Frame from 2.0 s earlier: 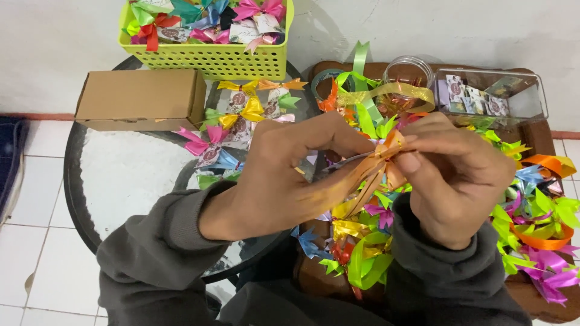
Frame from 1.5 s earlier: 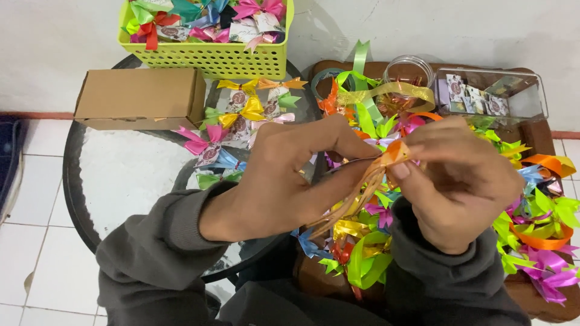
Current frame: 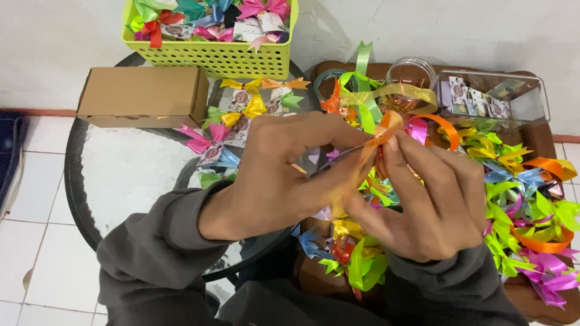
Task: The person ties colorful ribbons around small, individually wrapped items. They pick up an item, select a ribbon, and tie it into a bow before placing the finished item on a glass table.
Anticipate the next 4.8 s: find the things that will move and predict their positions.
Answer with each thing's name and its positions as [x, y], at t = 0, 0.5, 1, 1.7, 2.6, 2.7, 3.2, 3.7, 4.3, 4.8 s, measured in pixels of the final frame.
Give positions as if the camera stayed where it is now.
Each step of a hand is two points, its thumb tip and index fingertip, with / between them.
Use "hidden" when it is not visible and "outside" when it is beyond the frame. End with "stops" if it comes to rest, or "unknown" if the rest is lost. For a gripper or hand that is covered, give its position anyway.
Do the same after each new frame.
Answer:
orange ribbon bow with red tie and printed tag: [382, 134] [384, 143] [388, 149] [389, 161] [366, 155] [371, 153] [376, 157] [380, 157] [377, 163] [376, 154]
left hand: [372, 148]/[373, 154] [379, 160]/[373, 155] [372, 171]/[373, 163] [363, 176]/[378, 164] [359, 151]/[366, 165] [365, 154]/[358, 173] [350, 139]/[392, 143] [370, 168]/[380, 142] [375, 173]/[382, 152] [374, 166]/[374, 155]
right hand: [349, 180]/[388, 145] [388, 161]/[381, 160] [384, 162]/[386, 153] [375, 167]/[394, 165] [387, 180]/[392, 144] [392, 178]/[397, 143] [385, 165]/[402, 158] [395, 169]/[416, 134] [393, 163]/[407, 146] [401, 166]/[423, 149]

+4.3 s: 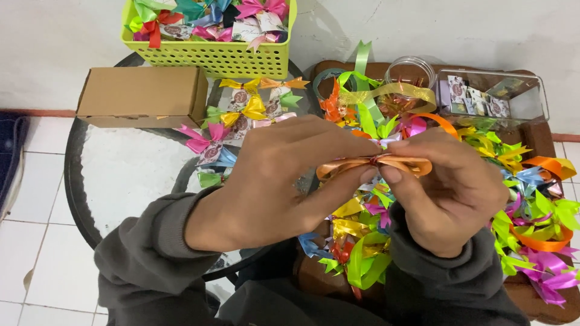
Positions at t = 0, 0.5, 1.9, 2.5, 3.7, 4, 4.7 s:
orange ribbon bow with red tie and printed tag: [375, 162] [376, 153] [367, 154] [364, 137] [275, 88] [286, 102] [271, 102]
left hand: [372, 172]/[379, 151] [371, 164]/[371, 154] [365, 163]/[357, 162] [363, 150]/[362, 135] [279, 146]/[252, 85] [280, 161]/[259, 108] [281, 168]/[275, 130]
right hand: [391, 162]/[405, 145] [399, 165]/[421, 147] [385, 170]/[430, 118] [375, 154]/[392, 124] [283, 113]/[290, 63] [267, 123]/[275, 68] [409, 91]/[409, 62]

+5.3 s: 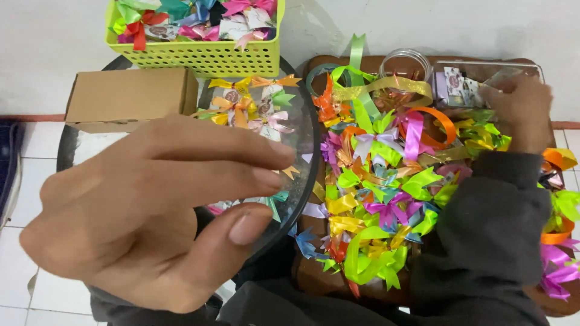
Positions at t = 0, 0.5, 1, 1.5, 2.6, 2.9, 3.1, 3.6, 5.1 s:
orange ribbon bow with red tie and printed tag: [237, 107] [237, 107] [237, 104] [238, 90] [367, 136] [370, 143] [370, 144] [370, 145] [223, 86]
left hand: [279, 150]/[281, 136] [226, 92]/[235, 83] [219, 103]/[223, 106] [228, 91]/[224, 92] [361, 145]/[344, 134] [367, 149]/[366, 122] [368, 150]/[366, 139] [364, 153]/[363, 145] [221, 82]/[225, 75]
right hand: [481, 86]/[493, 88] [473, 88]/[490, 88] [470, 88]/[489, 86] [498, 72]/[519, 61] [358, 173]/[358, 154] [369, 174]/[364, 157] [362, 177]/[360, 158] [384, 162]/[369, 144] [437, 142]/[435, 104]

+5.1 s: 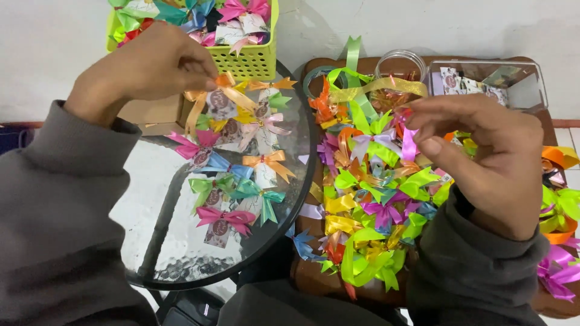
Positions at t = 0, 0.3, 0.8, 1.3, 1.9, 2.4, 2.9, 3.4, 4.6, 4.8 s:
orange ribbon bow with red tie and printed tag: [217, 89] [202, 91] stops
small printed card tag: hidden hidden hidden hidden hidden hidden [514, 67] [504, 91] [345, 223] [340, 202]
left hand: [215, 85]/[220, 77] [202, 83]/[205, 81] [185, 71]/[187, 85] [310, 167]/[303, 185] [342, 288]/[335, 281] [343, 288]/[333, 281] [344, 289]/[333, 282] [344, 289]/[333, 282] [348, 229]/[353, 220] [340, 210]/[340, 205]
right hand: [424, 139]/[423, 101] [431, 139]/[430, 105] [475, 127]/[471, 99] [519, 54]/[517, 52] [472, 93]/[483, 83] [487, 90]/[489, 88] [533, 55]/[534, 50] [520, 71]/[521, 69] [367, 232]/[360, 237] [372, 197]/[352, 175]

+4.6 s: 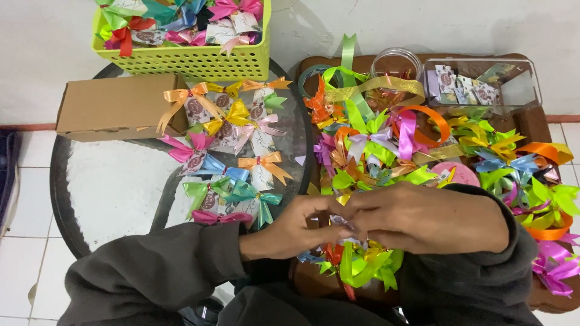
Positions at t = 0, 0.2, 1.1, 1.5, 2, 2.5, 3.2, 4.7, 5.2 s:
small printed card tag: [344, 226] [339, 204] [327, 199] [329, 201] [329, 202] [330, 201] [331, 203] [356, 181] [343, 185]
orange ribbon bow with gold tie: [353, 169] hidden hidden hidden hidden [352, 164] [342, 153] [404, 144] [414, 148]
left hand: [348, 232]/[353, 223] [339, 213]/[339, 208] [333, 205]/[330, 198] [335, 206]/[330, 203] [334, 207]/[330, 203] [336, 207]/[330, 202] [337, 207]/[331, 204] [358, 192]/[383, 158] [339, 192]/[325, 193]
right hand: [367, 236]/[360, 241] [372, 199]/[351, 178] [351, 165]/[339, 166] [335, 168]/[332, 169] [333, 188]/[330, 187] [360, 161]/[355, 163] [346, 165]/[349, 167] [406, 157]/[423, 125] [431, 152]/[443, 140]

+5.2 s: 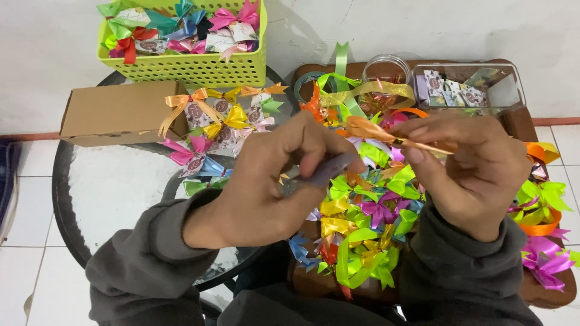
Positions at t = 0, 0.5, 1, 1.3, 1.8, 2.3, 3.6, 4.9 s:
small printed card tag: [328, 169] [307, 199] [312, 197] [315, 195] [316, 192] [317, 190] [311, 160] [363, 148]
orange ribbon bow with gold tie: [397, 140] [391, 152] [375, 164] [370, 165] [367, 166] [363, 165] [370, 162] [364, 173]
left hand: [325, 177]/[312, 176] [344, 187]/[351, 158] [359, 192]/[358, 167] [362, 183]/[353, 167] [361, 183]/[359, 168] [354, 174]/[357, 173] [353, 161]/[361, 150] [357, 158]/[383, 137]
right hand: [412, 144]/[422, 132] [414, 141]/[406, 157] [398, 173]/[421, 151] [372, 176]/[374, 160] [371, 176]/[383, 165] [371, 172]/[384, 160] [371, 165]/[374, 155] [381, 168]/[396, 165]

